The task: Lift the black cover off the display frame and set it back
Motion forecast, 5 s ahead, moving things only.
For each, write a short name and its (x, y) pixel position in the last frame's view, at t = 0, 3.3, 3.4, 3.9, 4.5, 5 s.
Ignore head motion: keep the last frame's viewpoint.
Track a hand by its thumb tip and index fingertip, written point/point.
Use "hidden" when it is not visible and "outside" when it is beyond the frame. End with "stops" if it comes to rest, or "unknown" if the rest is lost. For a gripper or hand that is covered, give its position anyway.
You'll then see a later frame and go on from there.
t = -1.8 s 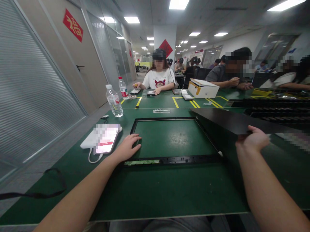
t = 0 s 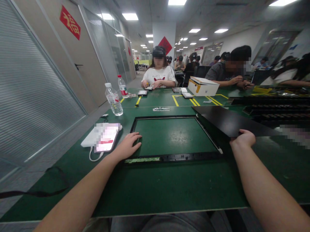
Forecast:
black flat cover panel: hidden (230, 119) (227, 119) (198, 119) (178, 126) (162, 126)
left hand: (141, 143)/(142, 138) (141, 142)/(142, 138) (141, 142)/(142, 138) (134, 131)/(133, 124) (130, 131)/(135, 125) (120, 126)/(122, 119)

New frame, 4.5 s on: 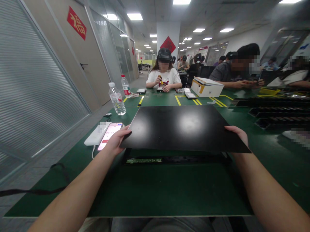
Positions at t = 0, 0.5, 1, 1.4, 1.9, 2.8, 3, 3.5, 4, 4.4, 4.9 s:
black flat cover panel: (181, 127) (165, 127) (163, 128) (164, 128) (168, 131) (170, 132) stops
left hand: (132, 131)/(137, 125) (122, 126)/(125, 119) (124, 127)/(125, 120) (127, 129)/(128, 122) (132, 131)/(131, 126) (136, 132)/(136, 128) (137, 132)/(136, 128) stops
right hand: (223, 129)/(221, 126) (212, 133)/(207, 128) (213, 131)/(210, 128) (213, 131)/(212, 128) (214, 130)/(213, 129) (214, 130)/(215, 130) (214, 130)/(215, 130) (213, 131)/(213, 131) (212, 133)/(212, 133) stops

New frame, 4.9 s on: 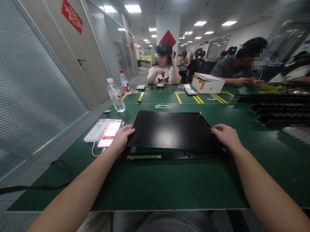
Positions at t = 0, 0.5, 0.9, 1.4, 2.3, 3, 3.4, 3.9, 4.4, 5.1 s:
left hand: (136, 130)/(136, 127) (136, 131)/(137, 126) (136, 131)/(137, 124) (137, 131)/(137, 125) (137, 131)/(137, 126) (136, 131)/(135, 128) (137, 135)/(136, 132) (136, 135)/(136, 131) stops

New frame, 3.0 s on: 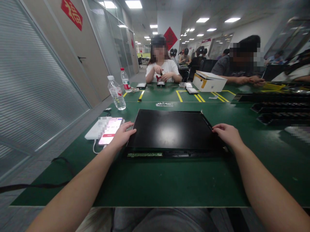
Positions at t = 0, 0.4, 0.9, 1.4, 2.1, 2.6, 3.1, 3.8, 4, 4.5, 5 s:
left hand: (137, 129)/(136, 126) (138, 133)/(137, 130) (137, 133)/(137, 129) (137, 133)/(138, 129) (137, 135)/(139, 130) (138, 141)/(140, 133) (140, 151)/(145, 137) (140, 151)/(148, 140) (140, 150)/(148, 141) (141, 149)/(146, 137) (134, 135)/(135, 130)

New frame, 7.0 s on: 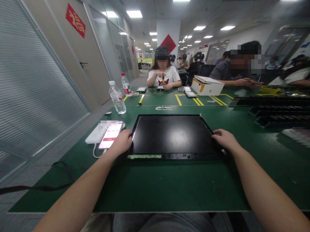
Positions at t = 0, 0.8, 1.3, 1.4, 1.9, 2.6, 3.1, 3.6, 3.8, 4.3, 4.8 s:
black flat cover panel: (172, 134) (172, 131) (172, 132) (172, 132) (171, 131) (170, 130) (171, 126) (178, 123) (179, 125) (200, 119) (234, 116)
left hand: (131, 136)/(135, 136) (133, 130)/(130, 124) (138, 134)/(135, 127) (139, 135)/(136, 128) (139, 135)/(137, 126) (140, 131)/(140, 122) (139, 130)/(138, 117) (133, 127)/(135, 118) (134, 127)/(136, 120) (140, 132)/(140, 125) (142, 165)/(149, 136)
right hand: (212, 136)/(212, 134) (213, 136)/(212, 134) (213, 136)/(212, 134) (213, 136)/(213, 134) (212, 136)/(212, 134) (212, 134)/(213, 129) (210, 130)/(209, 131) (224, 121)/(216, 121) (221, 123)/(214, 126) (234, 123)/(233, 122) (252, 126)/(258, 129)

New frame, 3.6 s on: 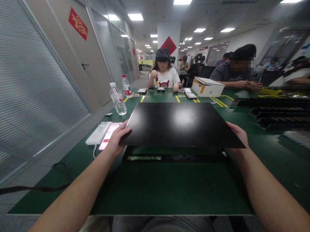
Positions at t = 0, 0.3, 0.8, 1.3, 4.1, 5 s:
black flat cover panel: (179, 124) (179, 127) (200, 120) (235, 118) (236, 124) (236, 124)
left hand: (134, 128)/(136, 119) (134, 128)/(137, 121) (140, 133)/(140, 126) (142, 166)/(149, 138) (145, 165)/(151, 140) (147, 165)/(152, 143)
right hand: (224, 122)/(217, 123) (222, 125)/(214, 128) (234, 125)/(233, 124) (253, 127)/(259, 131) (240, 134)/(246, 133) (239, 134)/(245, 132)

